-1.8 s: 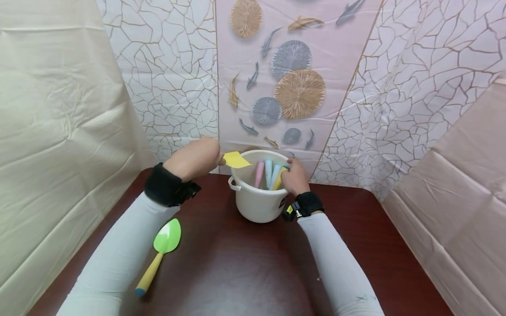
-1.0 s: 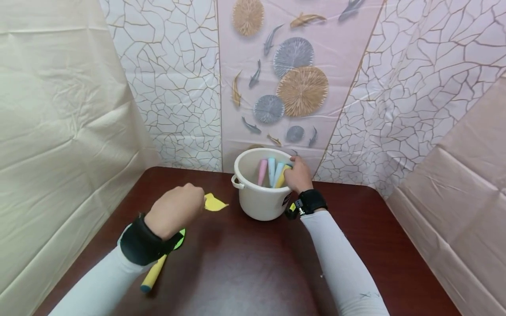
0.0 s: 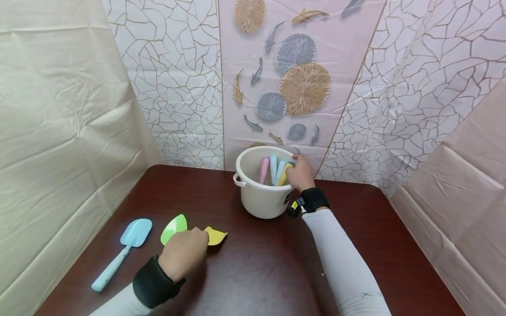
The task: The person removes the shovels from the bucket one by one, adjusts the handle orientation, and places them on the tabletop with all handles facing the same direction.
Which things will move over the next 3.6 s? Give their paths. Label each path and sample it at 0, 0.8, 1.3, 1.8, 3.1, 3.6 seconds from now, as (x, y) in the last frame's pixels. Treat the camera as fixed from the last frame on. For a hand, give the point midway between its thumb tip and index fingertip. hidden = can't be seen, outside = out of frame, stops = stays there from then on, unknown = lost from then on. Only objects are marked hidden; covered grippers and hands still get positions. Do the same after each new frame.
yellow shovel with wooden handle: (211, 236) (213, 240) (214, 240) (213, 241) (213, 249) (213, 249)
left hand: (206, 245) (216, 257) (217, 259) (217, 262) (282, 169) (281, 159)

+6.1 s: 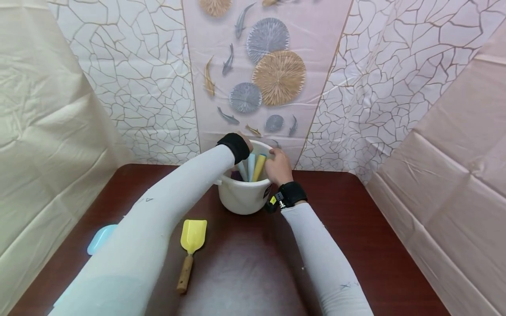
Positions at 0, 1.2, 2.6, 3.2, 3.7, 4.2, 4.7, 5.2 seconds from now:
purple shovel with pink handle: (236, 175) (226, 153) (221, 242) (225, 252) (227, 253) (230, 254) (234, 247) (235, 249)
left hand: (244, 155) (222, 150) (213, 244) (217, 259) (221, 275) (234, 286) (243, 276) (244, 278)

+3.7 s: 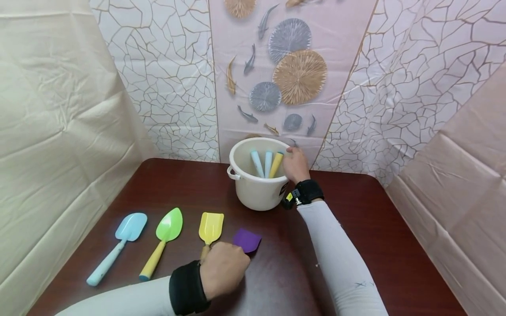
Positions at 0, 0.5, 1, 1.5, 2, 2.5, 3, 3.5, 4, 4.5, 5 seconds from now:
left hand: (239, 266) (250, 278) (259, 270) (259, 271) (268, 269) (267, 207) (246, 151) (250, 138) (246, 146) stops

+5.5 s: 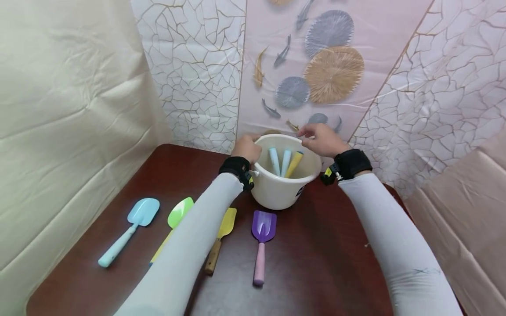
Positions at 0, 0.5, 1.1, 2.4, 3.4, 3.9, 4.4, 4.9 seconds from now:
light blue shovel with tapered blade: (275, 162) (275, 162) (275, 162) hidden (282, 163) (283, 149) (303, 150) (324, 183)
right hand: (304, 139) (281, 144) (267, 155) (281, 161) (289, 150) (296, 140) (322, 143) (350, 181)

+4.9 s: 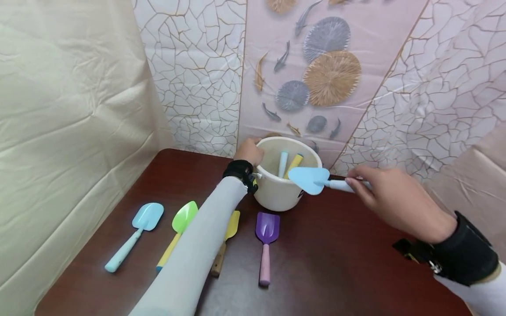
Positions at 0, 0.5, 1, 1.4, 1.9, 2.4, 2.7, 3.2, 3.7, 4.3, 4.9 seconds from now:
light blue shovel with tapered blade: (326, 183) (339, 238) (337, 269) (335, 270) (320, 267) (309, 256) (307, 252) stops
right hand: (351, 181) (361, 239) (358, 271) (354, 273) (338, 275) (320, 265) (314, 262) (311, 263) (312, 262) (325, 219) (311, 169)

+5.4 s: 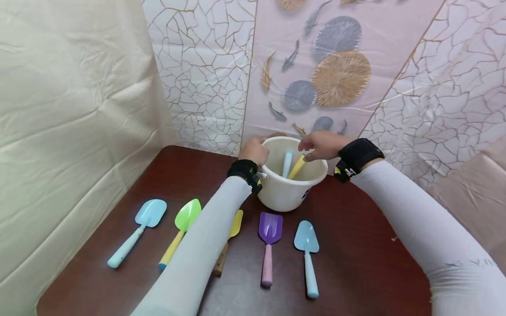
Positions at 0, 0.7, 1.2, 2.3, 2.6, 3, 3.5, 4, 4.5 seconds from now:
green shovel with yellow handle: (296, 168) (296, 168) (294, 171) (295, 176) (295, 174) (297, 170) (302, 163) (309, 151) (330, 163)
right hand: (306, 156) (299, 156) (298, 163) (302, 168) (302, 167) (306, 158) (314, 155) (323, 143) (348, 155)

